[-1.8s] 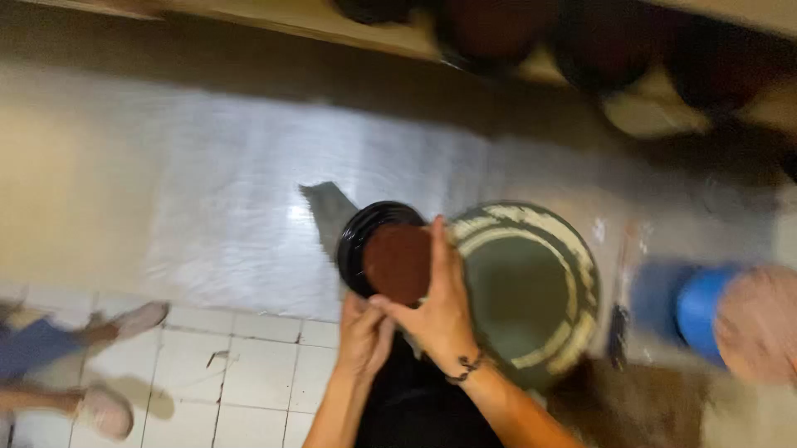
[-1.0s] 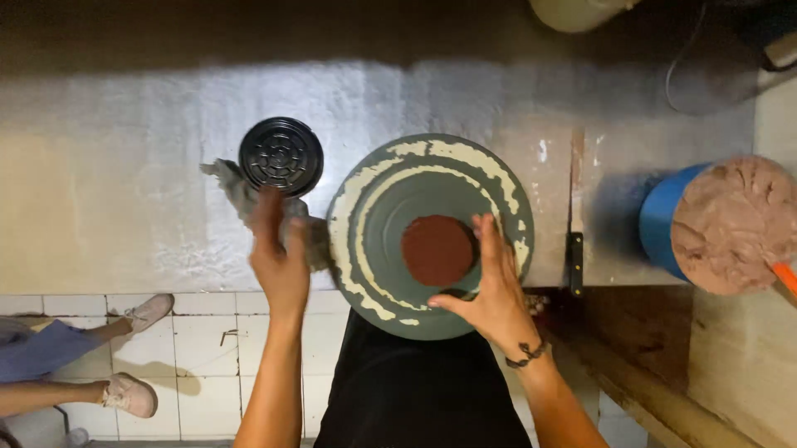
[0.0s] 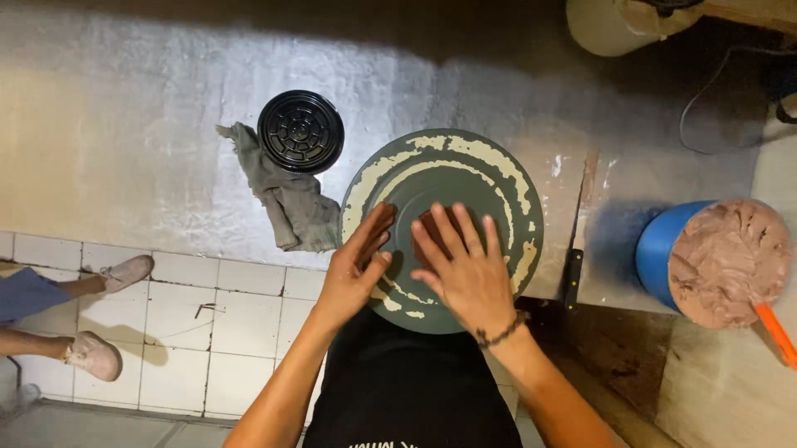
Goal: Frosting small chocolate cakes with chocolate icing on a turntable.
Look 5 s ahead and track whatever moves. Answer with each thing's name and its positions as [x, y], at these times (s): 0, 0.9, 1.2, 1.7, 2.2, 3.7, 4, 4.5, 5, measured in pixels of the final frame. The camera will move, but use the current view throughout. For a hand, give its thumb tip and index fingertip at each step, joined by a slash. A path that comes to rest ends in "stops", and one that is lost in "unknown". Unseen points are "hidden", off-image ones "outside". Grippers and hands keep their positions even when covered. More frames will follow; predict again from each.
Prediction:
small round chocolate cake: [438, 236] [439, 240] [447, 243] [464, 259] stops
orange-handled spatula: [771, 324] [771, 324] [771, 324] [771, 324] [763, 327] [564, 319] [728, 322] hidden hidden
grey cloth rag: [284, 197] [284, 197] [284, 197] [284, 197] [284, 197] [284, 197] [284, 197] [269, 204] [305, 334]
left hand: [387, 254]/[382, 205] [396, 272]/[377, 213] [429, 285]/[400, 228] [506, 384]/[520, 352] [591, 347]/[597, 321] [492, 364]/[511, 342] [427, 342]/[434, 328] [288, 229]/[276, 224] [268, 348]/[255, 301]
right hand: [413, 277]/[416, 224] [425, 278]/[441, 209] [542, 239]/[513, 192] [700, 379]/[719, 378] [762, 341]/[756, 331] [585, 334]/[581, 308] [748, 347]/[752, 336] outside [352, 292]/[317, 252]

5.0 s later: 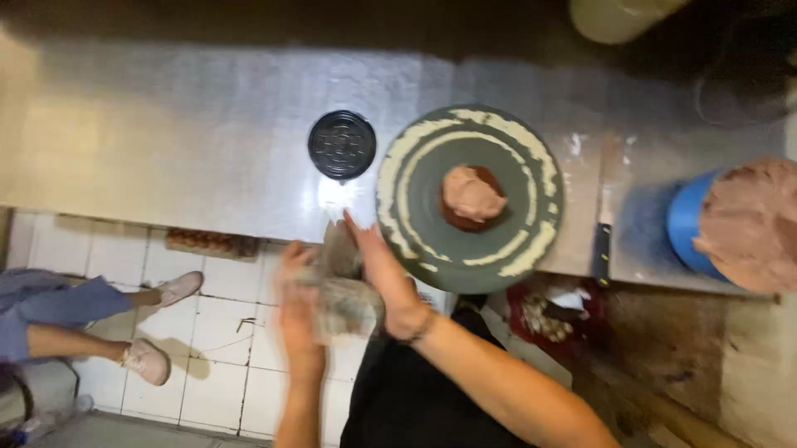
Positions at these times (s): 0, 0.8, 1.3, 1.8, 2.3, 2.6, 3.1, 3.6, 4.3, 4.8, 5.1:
small round chocolate cake: [472, 199] [472, 199] [472, 199] [472, 199] [472, 199] [472, 199] [472, 199] [483, 215] [498, 251] stops
worn grey-green cake turntable: [470, 199] [470, 199] [470, 199] [470, 199] [470, 199] [475, 219] [470, 219] [478, 221] [473, 226] [474, 217] [477, 218]
grey cloth rag: [339, 292] [275, 234] [263, 221] stops
long black-handled knife: [604, 217] [621, 223] [677, 275] [752, 302] [693, 384] [674, 292] [552, 246] [609, 264] [526, 257] [527, 273] [563, 266]
left hand: [307, 290]/[297, 256] [302, 249]/[264, 235] [319, 288]/[285, 275] [341, 279]/[311, 262] [350, 279]/[348, 264] [384, 253]/[389, 237] [399, 261]/[395, 246] [465, 239]/[439, 208] [393, 253]/[376, 238] [397, 261]/[388, 248] [405, 263]/[395, 251]
right hand: [380, 234]/[349, 216] [605, 274]/[626, 258] [681, 319]/[706, 307] [745, 337]/[729, 323] [696, 434]/[680, 421] [682, 358]/[685, 327] [586, 313]/[578, 281] [618, 330]/[635, 297] [571, 323]/[564, 288] [580, 332]/[564, 301] [581, 332]/[578, 296]

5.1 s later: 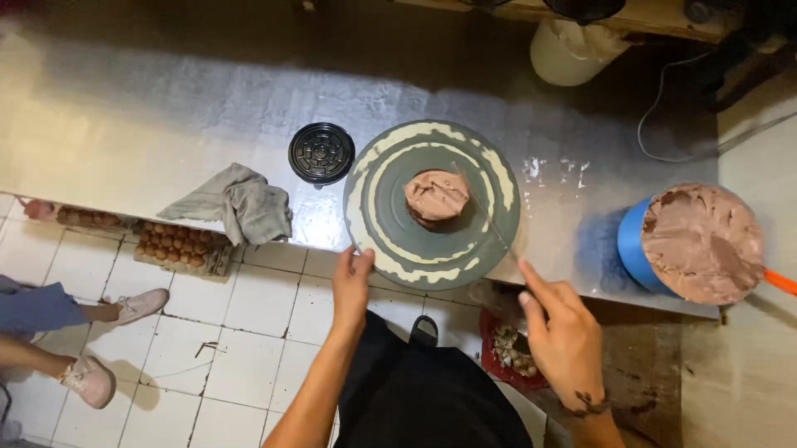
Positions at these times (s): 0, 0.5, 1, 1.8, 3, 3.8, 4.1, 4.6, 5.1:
long black-handled knife: [502, 240] [474, 249] [538, 236] [523, 242] [465, 254] [477, 241] [468, 244] [517, 229] [475, 247]
left hand: [368, 251]/[360, 244] [360, 255]/[366, 246] [413, 252]/[356, 210] [431, 226]/[368, 170] [388, 262]/[387, 257] [386, 271]/[399, 268] [370, 253]/[379, 247] [432, 229]/[366, 177] [424, 256]/[364, 211]
right hand: [516, 298]/[512, 262] [516, 311]/[500, 273] [539, 300]/[552, 265] [527, 301]/[540, 269] [499, 313]/[491, 276] [512, 309]/[505, 276] [502, 302]/[497, 269] [527, 294]/[539, 258] [505, 308]/[499, 276]

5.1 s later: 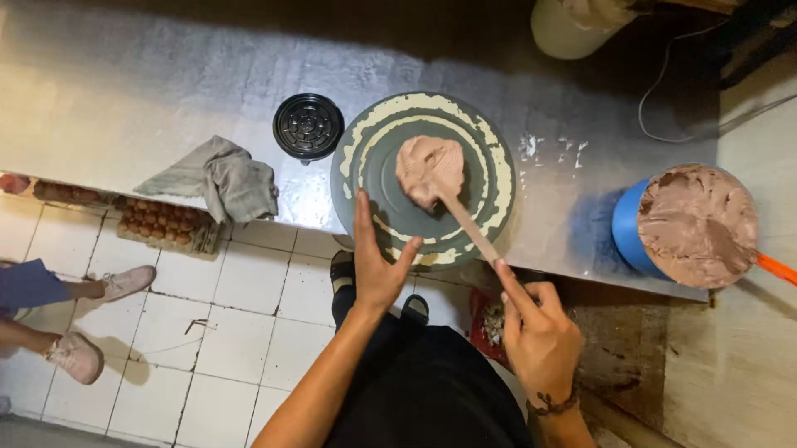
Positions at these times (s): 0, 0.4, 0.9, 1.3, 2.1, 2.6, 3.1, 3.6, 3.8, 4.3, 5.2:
worn grey-green cake turntable: [423, 182] [424, 182] [424, 179] [422, 178] [423, 176] [423, 175] [425, 179] [405, 188] [403, 187] [408, 190] [414, 191]
long black-handled knife: [474, 233] [491, 223] [479, 227] [471, 226] [463, 222] [460, 222] [447, 249] [666, 327] [709, 337] [678, 291] [699, 293]
left hand: [421, 241]/[359, 192] [354, 218]/[322, 205] [377, 248]/[383, 252] [409, 265]/[414, 279] [380, 249]/[389, 261] [433, 294]/[442, 291] [369, 253]/[377, 253] [365, 262]/[380, 255] [371, 264]/[384, 256] [365, 269]/[378, 260] [377, 269]/[387, 267]
right hand: [503, 296]/[498, 263] [515, 292]/[517, 253] [509, 294]/[503, 261] [499, 293]/[495, 258] [487, 293]/[486, 255] [483, 292]/[483, 255] [478, 313]/[472, 279] [655, 389]/[677, 362] [711, 398]/[732, 393] [702, 319]/[699, 314] [720, 315]/[708, 311]

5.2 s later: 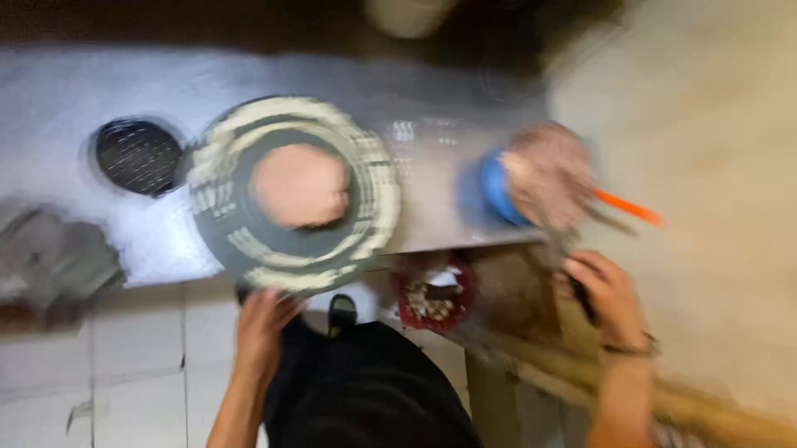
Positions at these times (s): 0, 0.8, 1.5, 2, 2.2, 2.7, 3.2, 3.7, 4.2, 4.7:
worn grey-green cake turntable: [294, 195] [296, 197] [298, 195] [310, 193] [302, 194] [302, 191] [295, 194] [303, 186] [304, 195] [291, 200]
long black-handled knife: [559, 249] [212, 203] [245, 186] [242, 179] [250, 208] [198, 187] [193, 205] [215, 179] [409, 142] [596, 252]
left hand: [270, 292]/[282, 285] [285, 278]/[293, 256] [299, 284]/[304, 259] [321, 283]/[330, 266] [296, 276]/[305, 256] [300, 273]/[303, 250] [277, 269]/[282, 246] [303, 272]/[316, 254] [259, 285]/[272, 268] [253, 290]/[258, 270]
right hand: [575, 265]/[567, 261] [223, 183]/[217, 169] [272, 152]/[254, 148] [270, 154]/[247, 132] [279, 189]/[275, 164] [216, 168]/[201, 149] [215, 178]/[187, 162] [230, 161]/[224, 143] [487, 148]/[445, 124] [623, 262]/[616, 253]

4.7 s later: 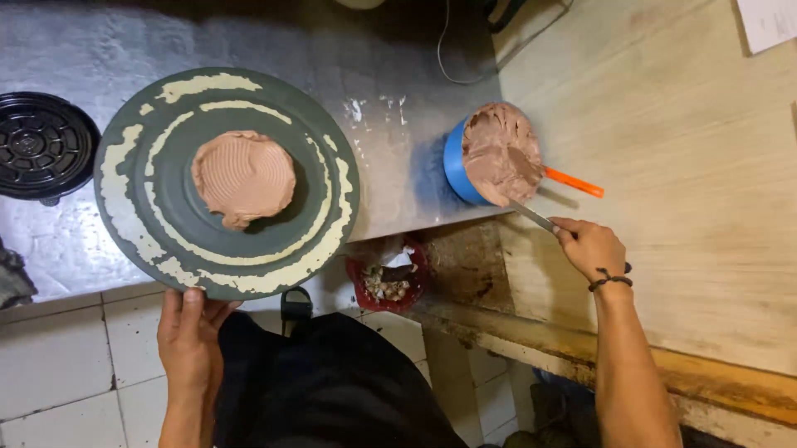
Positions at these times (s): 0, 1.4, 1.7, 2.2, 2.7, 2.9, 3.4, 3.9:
worn grey-green cake turntable: [227, 183] [243, 167] [244, 169] [238, 170] [235, 172] [237, 170] [248, 165] [254, 166]
long black-handled knife: [536, 218] [133, 136] [159, 204] [168, 204] [152, 200] [65, 207] [156, 169] [136, 171]
left hand: [193, 290]/[195, 266] [240, 262]/[240, 237] [232, 259]/[230, 235] [229, 260]/[235, 235] [223, 259]/[227, 234] [232, 261]/[236, 238] [256, 262]/[261, 237] [276, 264]/[288, 245]
right hand: [559, 225]/[553, 218] [166, 106]/[145, 98] [181, 184]/[170, 149] [200, 184]/[168, 145] [178, 174]/[159, 143] [98, 176]/[38, 158] [182, 155]/[160, 133] [161, 153]/[149, 132]

